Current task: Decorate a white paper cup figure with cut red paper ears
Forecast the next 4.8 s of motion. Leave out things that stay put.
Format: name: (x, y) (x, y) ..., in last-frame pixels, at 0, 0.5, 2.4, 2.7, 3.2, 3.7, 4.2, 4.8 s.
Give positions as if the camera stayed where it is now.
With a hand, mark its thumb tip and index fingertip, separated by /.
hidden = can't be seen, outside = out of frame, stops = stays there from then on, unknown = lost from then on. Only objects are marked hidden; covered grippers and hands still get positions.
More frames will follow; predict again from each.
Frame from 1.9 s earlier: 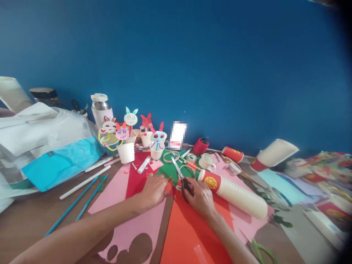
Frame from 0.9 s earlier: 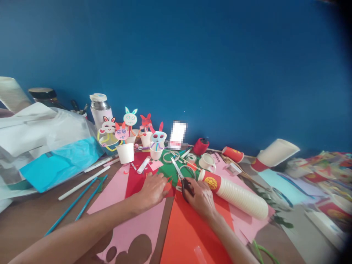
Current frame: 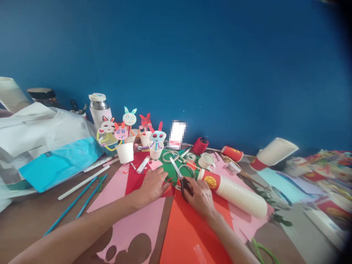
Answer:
black-handled scissors: (181, 177) (181, 178) (181, 181) (176, 187) stops
left hand: (170, 184)/(167, 180) (168, 182)/(168, 184) (165, 169)/(163, 170) (167, 170)/(163, 171) (168, 172)/(164, 172) (169, 174)/(164, 175) (169, 174)/(164, 175) (168, 175)/(161, 175)
right hand: (186, 188)/(185, 178) (186, 188)/(185, 178) (180, 196)/(177, 183) (176, 200)/(173, 190) (174, 205)/(172, 192) stops

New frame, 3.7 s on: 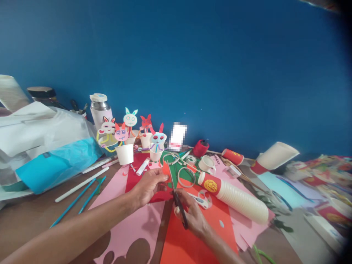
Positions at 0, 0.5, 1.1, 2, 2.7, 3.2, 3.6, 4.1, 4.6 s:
small red paper piece: (167, 172) (167, 172) (166, 171) (166, 173) (166, 175) (164, 178) (163, 179) stops
left hand: (170, 177)/(165, 178) (170, 177)/(165, 178) (169, 178)/(162, 178) (169, 180)/(164, 179) (168, 181)/(166, 180) (167, 180)/(165, 179) (166, 181)/(164, 181) (165, 181)/(163, 181) (162, 183)/(161, 182)

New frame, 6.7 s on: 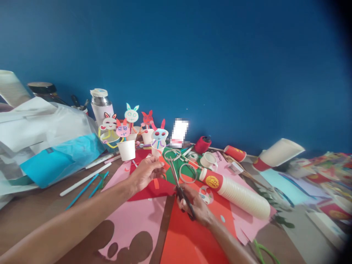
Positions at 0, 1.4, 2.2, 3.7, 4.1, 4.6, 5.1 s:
small red paper piece: (164, 165) (168, 173) (169, 174) (169, 175) (169, 176) (168, 176) (168, 173)
left hand: (165, 165)/(160, 164) (169, 173)/(164, 174) (169, 174)/(164, 175) (170, 176)/(165, 176) (169, 176)/(164, 177) (168, 176)/(165, 177) (169, 174)/(165, 173)

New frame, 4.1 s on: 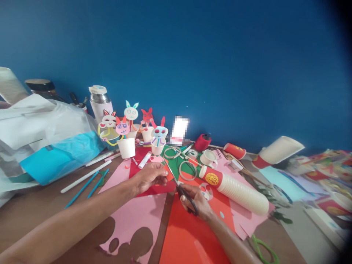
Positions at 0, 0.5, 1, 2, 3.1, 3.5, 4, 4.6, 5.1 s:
black-handled scissors: (178, 186) (182, 183) (180, 183) (178, 185) (177, 186) (177, 185) (177, 186) (178, 186) (186, 175)
left hand: (168, 173)/(164, 174) (168, 173)/(165, 174) (169, 171)/(165, 171) (171, 171)/(168, 174) (170, 174)/(166, 175) (170, 174)/(166, 174) (169, 174)/(166, 175) (169, 174)/(166, 175) (166, 166)/(165, 169)
right hand: (181, 198)/(175, 195) (183, 192)/(177, 188) (181, 196)/(177, 187) (179, 199)/(174, 190) (180, 200)/(174, 193) (178, 199)/(174, 193) (178, 199)/(174, 193) (178, 197)/(174, 192) (190, 184)/(188, 175)

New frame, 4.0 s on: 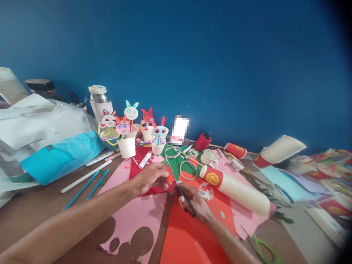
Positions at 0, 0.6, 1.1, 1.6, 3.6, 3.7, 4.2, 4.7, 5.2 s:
black-handled scissors: (178, 186) (178, 186) (186, 175) (183, 176) (181, 183) stops
small red paper piece: (170, 175) (170, 175) (166, 168) (165, 167) (166, 165) (167, 166) (168, 167) stops
left hand: (170, 174)/(167, 175) (170, 174)/(167, 175) (166, 166)/(166, 169) (165, 166)/(162, 167) (167, 162)/(165, 166) (168, 163)/(164, 166) (168, 164)/(163, 167) stops
right hand: (179, 199)/(174, 192) (178, 197)/(174, 192) (190, 183)/(189, 174) (189, 185)/(186, 176) (184, 195)/(178, 187) (183, 196)/(178, 187) stops

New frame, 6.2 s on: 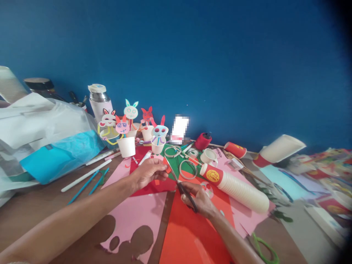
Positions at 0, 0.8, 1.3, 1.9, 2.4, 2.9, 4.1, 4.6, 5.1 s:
black-handled scissors: (179, 183) (178, 183) (178, 184) (178, 184) (178, 184) (180, 182) (184, 177) (182, 174) (183, 174)
small red paper piece: (168, 169) (169, 171) (170, 173) (171, 175) (171, 175) (170, 175) (157, 158) (162, 173) hidden
left hand: (169, 166)/(164, 168) (170, 170)/(167, 172) (170, 172)/(168, 174) (172, 173)/(168, 175) (172, 173)/(168, 175) (171, 172)/(168, 175) (160, 155)/(155, 159) (163, 168)/(157, 171) (174, 186)/(167, 189)
right hand: (181, 197)/(176, 191) (179, 196)/(176, 191) (179, 197)/(176, 192) (178, 196)/(175, 192) (178, 195)/(175, 191) (179, 192)/(176, 187) (193, 185)/(188, 179) (188, 180)/(187, 178) (174, 189)/(174, 191)

